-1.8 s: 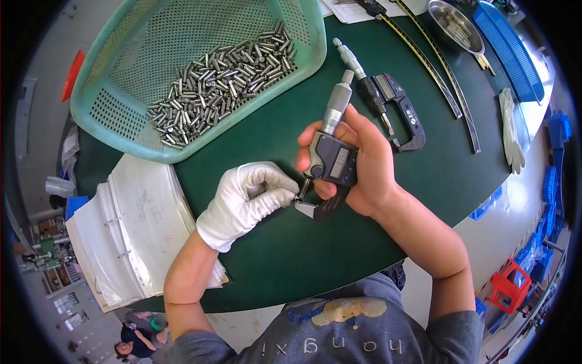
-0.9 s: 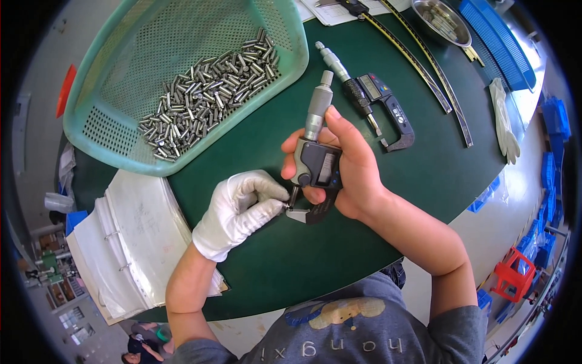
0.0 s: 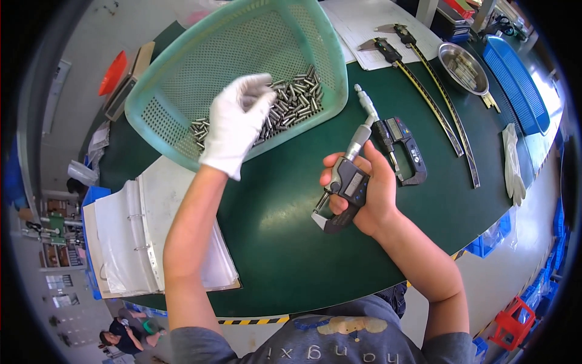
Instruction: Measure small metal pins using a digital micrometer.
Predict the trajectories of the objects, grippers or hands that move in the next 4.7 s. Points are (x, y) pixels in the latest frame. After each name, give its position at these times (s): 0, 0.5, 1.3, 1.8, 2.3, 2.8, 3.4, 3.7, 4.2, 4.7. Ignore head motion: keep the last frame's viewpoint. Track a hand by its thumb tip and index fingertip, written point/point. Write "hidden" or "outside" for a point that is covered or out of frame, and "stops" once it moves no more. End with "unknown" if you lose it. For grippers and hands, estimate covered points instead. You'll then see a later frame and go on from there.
small steel pin: hidden hidden hidden (309, 204) (311, 215) (311, 217) (310, 215) (301, 194) hidden hidden
left hand: (274, 99)/(271, 88) (257, 102)/(256, 94) (264, 98)/(261, 94) (304, 201)/(307, 197) (305, 209)/(307, 207) (306, 211)/(308, 207) (304, 211)/(305, 205) (296, 192)/(296, 188) (272, 113)/(269, 104) (290, 155)/(284, 153)

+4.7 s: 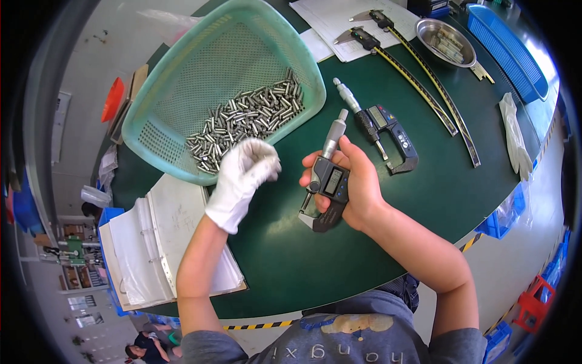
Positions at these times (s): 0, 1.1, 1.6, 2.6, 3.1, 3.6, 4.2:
small steel pin: hidden hidden hidden hidden (284, 180) (300, 213) (301, 218)
left hand: (275, 159)/(270, 157) (298, 215)/(298, 207) (294, 214)/(295, 204) (248, 127)/(247, 116) (279, 176)/(282, 175) (294, 206)/(294, 205) (299, 211)/(296, 211)

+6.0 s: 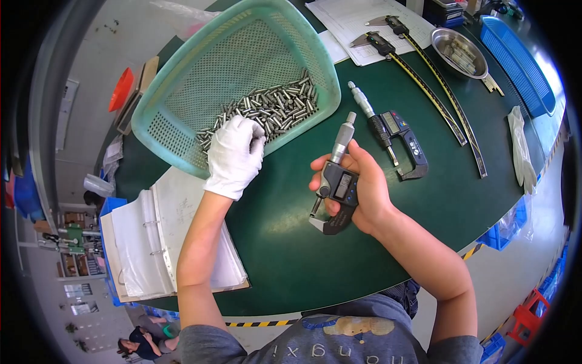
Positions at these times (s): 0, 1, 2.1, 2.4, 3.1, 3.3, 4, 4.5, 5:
grey digital micrometer: hidden (345, 182) (341, 184) (340, 180) (343, 177) (342, 177) (353, 159) (333, 153) (327, 147)
small steel pin: hidden (300, 154) (300, 154) (300, 154) (300, 154) (300, 154) (300, 154) (332, 217) (358, 272)
left hand: (260, 138)/(256, 133) (304, 209)/(301, 204) (305, 213)/(304, 208) (305, 213)/(303, 206) (260, 199)/(262, 179) (259, 208)/(261, 201) (306, 244)/(312, 238) (349, 279)/(373, 263) (334, 270)/(356, 257)

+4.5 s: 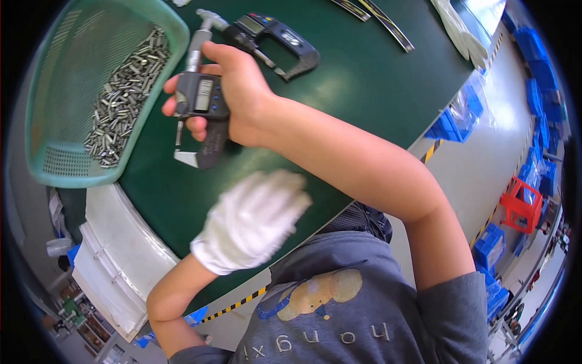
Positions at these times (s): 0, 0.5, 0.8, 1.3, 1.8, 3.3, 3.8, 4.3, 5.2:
grey digital micrometer: (198, 94) (189, 91) (188, 78) (213, 88) (212, 98) (215, 112) (214, 113) (204, 114) (221, 108)
small steel pin: (224, 164) (288, 215) (294, 204) (231, 169) (177, 137) (203, 167) (203, 168) (200, 168) hidden
left hand: (286, 226)/(303, 198) (261, 223)/(275, 199) (273, 214)/(288, 199) (207, 198)/(205, 198) (175, 138)/(178, 136) (210, 175)/(199, 156) (210, 173)/(201, 156) (207, 171)/(199, 155) (95, 99)/(92, 88)
right hand: (208, 48)/(172, 91) (198, 49)/(165, 91) (199, 38)/(169, 79) (215, 45)/(183, 80) (211, 51)/(185, 94) (221, 52)/(185, 109) (217, 52)/(185, 107) (203, 54)/(184, 115) (225, 57)/(192, 103)

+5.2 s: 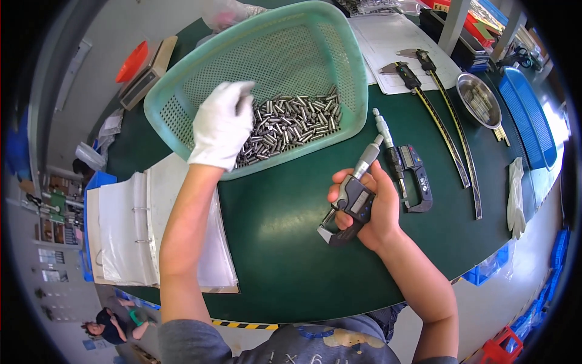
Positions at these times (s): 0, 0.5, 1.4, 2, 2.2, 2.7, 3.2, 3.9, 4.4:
small steel pin: hidden hidden hidden (314, 228) (314, 229) (311, 229) (302, 208) hidden hidden
left hand: (248, 97)/(251, 84) (250, 126)/(250, 111) (280, 165)/(277, 161) (308, 227)/(306, 219) (310, 229)/(307, 220) (308, 233)/(308, 222) (297, 207)/(296, 200) (249, 128)/(250, 117) (246, 133)/(242, 127)
right hand: (377, 161)/(338, 179) (373, 160)/(334, 181) (374, 162)/(336, 181) (373, 162)/(334, 182) (372, 161)/(331, 184) (367, 158)/(331, 190) (375, 163)/(335, 183) (374, 161)/(333, 183) (372, 162)/(329, 184)

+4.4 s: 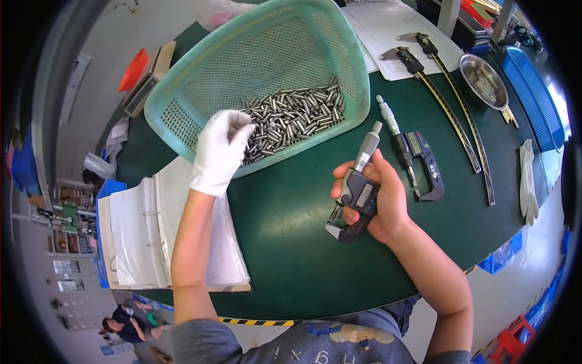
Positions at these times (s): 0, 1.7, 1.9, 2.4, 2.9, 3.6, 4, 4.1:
small steel pin: hidden hidden hidden hidden hidden (310, 192) (323, 212) (323, 213)
left hand: (252, 128)/(248, 123) (319, 221)/(315, 213) (320, 224)/(317, 215) (318, 221)/(318, 212) (252, 112)/(249, 97) (303, 188)/(301, 183) (318, 213)/(315, 205) (318, 213)/(315, 206)

